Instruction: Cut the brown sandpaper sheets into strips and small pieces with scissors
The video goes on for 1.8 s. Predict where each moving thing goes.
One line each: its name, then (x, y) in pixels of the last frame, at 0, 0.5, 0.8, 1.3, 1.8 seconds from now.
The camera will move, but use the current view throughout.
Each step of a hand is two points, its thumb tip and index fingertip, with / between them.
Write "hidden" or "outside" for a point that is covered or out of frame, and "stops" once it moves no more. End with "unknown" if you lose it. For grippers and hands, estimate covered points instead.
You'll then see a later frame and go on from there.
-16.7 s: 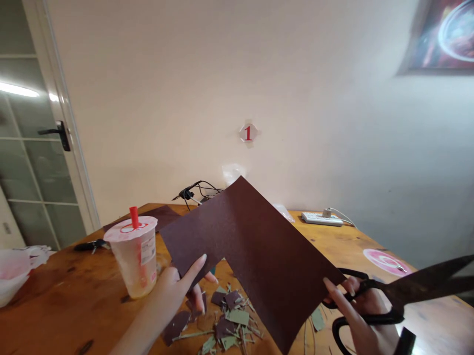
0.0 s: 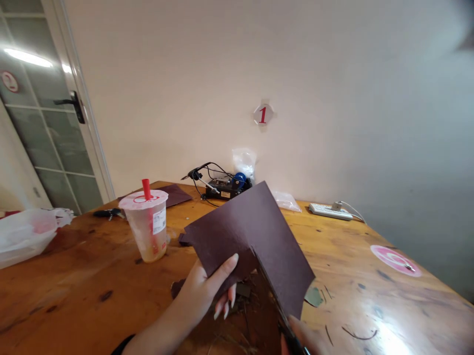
large black scissors: hidden (314, 288) (340, 285) (396, 278) (410, 274)
L-shaped brown sandpaper sheet: (256, 232) (198, 226) (222, 230) (263, 215) (280, 200)
small brown sandpaper strip: (238, 270) (214, 250) (224, 266) (237, 266) (244, 279)
left hand: (243, 255)/(232, 294) (212, 237)/(208, 272) (222, 252)/(209, 305) (242, 252)/(232, 298) (254, 273)/(249, 287)

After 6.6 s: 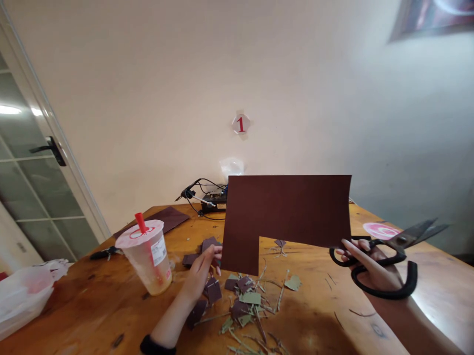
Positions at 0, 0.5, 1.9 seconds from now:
large black scissors: (394, 245) (382, 243) (374, 243)
L-shaped brown sandpaper sheet: (276, 212) (264, 224) (265, 225)
left hand: (213, 246)/(226, 252) (228, 255)/(232, 259) (228, 257)/(230, 263)
right hand: (347, 234)/(352, 244) (331, 252)/(353, 251) (332, 247)/(347, 252)

